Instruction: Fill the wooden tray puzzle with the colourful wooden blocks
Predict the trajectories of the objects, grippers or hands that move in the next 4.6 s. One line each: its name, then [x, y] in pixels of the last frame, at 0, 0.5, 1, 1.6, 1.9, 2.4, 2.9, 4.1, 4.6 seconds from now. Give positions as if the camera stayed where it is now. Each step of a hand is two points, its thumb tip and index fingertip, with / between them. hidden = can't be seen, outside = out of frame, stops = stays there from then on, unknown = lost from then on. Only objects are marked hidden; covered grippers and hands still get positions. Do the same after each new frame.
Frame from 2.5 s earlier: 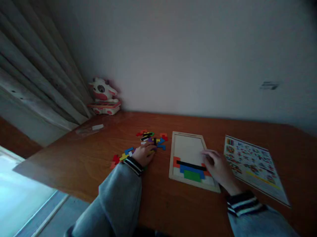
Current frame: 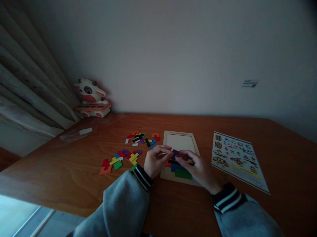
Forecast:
purple block: [176, 154] [177, 156] [195, 158] [198, 169] [196, 175] stops
purple block: [174, 152] [173, 155] [164, 149] [167, 161] [168, 163] [168, 163] [168, 158] [169, 173] [170, 174]
left hand: [173, 155]/[171, 154] [173, 158]/[172, 152] [165, 152]/[165, 148] [165, 163]/[168, 163] [167, 166]/[171, 162] [167, 164]/[170, 163] [166, 159]/[168, 155] [165, 173]/[172, 172] [168, 177]/[170, 174]
right hand: [177, 159]/[176, 156] [179, 160]/[175, 156] [199, 161]/[195, 156] [201, 174]/[197, 168] [201, 179]/[197, 174] [200, 177]/[196, 174] [200, 176]/[196, 173] stops

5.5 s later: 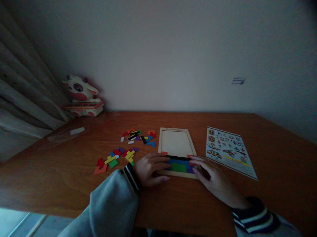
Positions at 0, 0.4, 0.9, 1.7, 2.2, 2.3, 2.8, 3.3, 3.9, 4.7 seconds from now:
small white block: [122, 140] [122, 140] [122, 140] [122, 140] hidden hidden hidden hidden hidden [125, 146]
left hand: [167, 181]/[171, 167] [167, 181]/[170, 169] [168, 180]/[171, 169] [157, 156]/[159, 153] [137, 143]/[136, 141] [136, 142]/[134, 140] [134, 141]/[133, 138] [129, 144]/[131, 142] [131, 145]/[133, 142] [127, 144]/[130, 142]
right hand: [195, 170]/[190, 163] [195, 171]/[190, 165] [196, 173]/[186, 168] [191, 153]/[187, 147] [195, 146]/[193, 141] [194, 146]/[193, 141] [194, 147]/[192, 143] stops

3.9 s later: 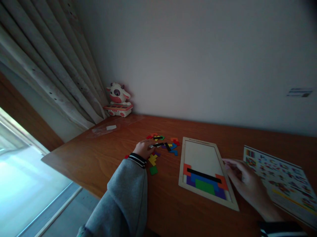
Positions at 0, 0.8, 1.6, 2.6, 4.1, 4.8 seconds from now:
small white block: [152, 147] [150, 147] hidden [201, 171] [227, 194] [226, 194]
small white block: hidden [148, 148] hidden [185, 170] [187, 179] hidden
left hand: [154, 147]/[156, 145] [150, 146]/[153, 145] [151, 145]/[152, 145] [202, 174]/[203, 172] [187, 187]/[186, 184] [187, 185]/[187, 182]
right hand: [227, 168]/[224, 162] [226, 167]/[223, 163] [226, 167]/[222, 163] [206, 175]/[202, 173] [238, 205]/[230, 199] [236, 207]/[227, 199]

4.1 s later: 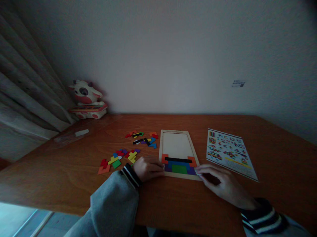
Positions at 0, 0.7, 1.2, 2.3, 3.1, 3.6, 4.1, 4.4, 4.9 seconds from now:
wooden puzzle tray: [178, 153] [178, 153] [178, 153] [178, 153] [178, 153] [178, 152] [176, 164] [176, 164] [170, 165]
small white block: [197, 171] [197, 171] [197, 171] [196, 171] [194, 184] stops
small white block: [163, 168] hidden hidden hidden hidden hidden hidden hidden [152, 189]
left hand: [164, 174]/[164, 172] [165, 173]/[165, 171] [165, 172]/[166, 170] [166, 176]/[167, 171] [171, 179]/[171, 164] [160, 176]/[161, 163] [154, 191]/[155, 178] [156, 193]/[158, 180] [145, 189]/[150, 181]
right hand: [203, 177]/[198, 174] [202, 179]/[196, 174] [202, 176]/[195, 174] [200, 180]/[194, 174] [197, 181]/[190, 165] [195, 175]/[195, 161] [194, 194]/[196, 175] [193, 196]/[194, 175] [191, 197]/[187, 180]

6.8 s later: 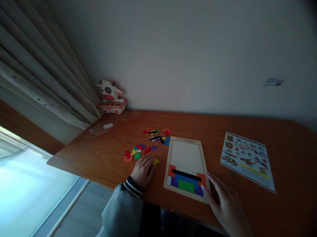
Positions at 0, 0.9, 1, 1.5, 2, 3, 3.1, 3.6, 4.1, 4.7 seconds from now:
orange U-shaped block: [128, 159] [130, 163] [131, 165] [145, 168] [184, 168] [204, 149] stops
orange U-shaped block: [167, 131] [167, 131] [167, 131] [167, 131] [167, 131] [167, 130] [167, 130] [173, 137] [184, 167] [184, 164]
left hand: [154, 166]/[156, 158] [135, 159]/[134, 153] [136, 161]/[136, 154] [149, 167]/[149, 162] [182, 172]/[182, 160] [170, 132]/[167, 128] [170, 134]/[168, 128] [173, 140]/[174, 133] [184, 172]/[187, 164] [168, 136]/[168, 134]
right hand: [204, 191]/[207, 175] [204, 192]/[206, 176] [204, 193]/[205, 176] [206, 191]/[206, 178] [186, 168]/[184, 165] [206, 150]/[206, 146] stops

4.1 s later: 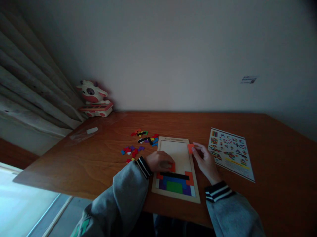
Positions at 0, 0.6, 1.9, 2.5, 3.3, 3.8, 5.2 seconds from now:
red T-shaped block: [156, 136] [156, 136] [167, 164] [170, 163] [169, 165] [170, 168] [170, 164]
left hand: [172, 173]/[175, 165] [157, 137]/[157, 135] [168, 171]/[166, 165] [169, 171]/[170, 167] [159, 170]/[170, 165] [158, 171]/[169, 170] [161, 169]/[170, 165]
right hand: [194, 149]/[193, 144] [194, 149]/[193, 144] [174, 165]/[172, 159] [176, 164]/[175, 159] [177, 166]/[175, 161] [175, 169]/[175, 161] [176, 164]/[176, 160]

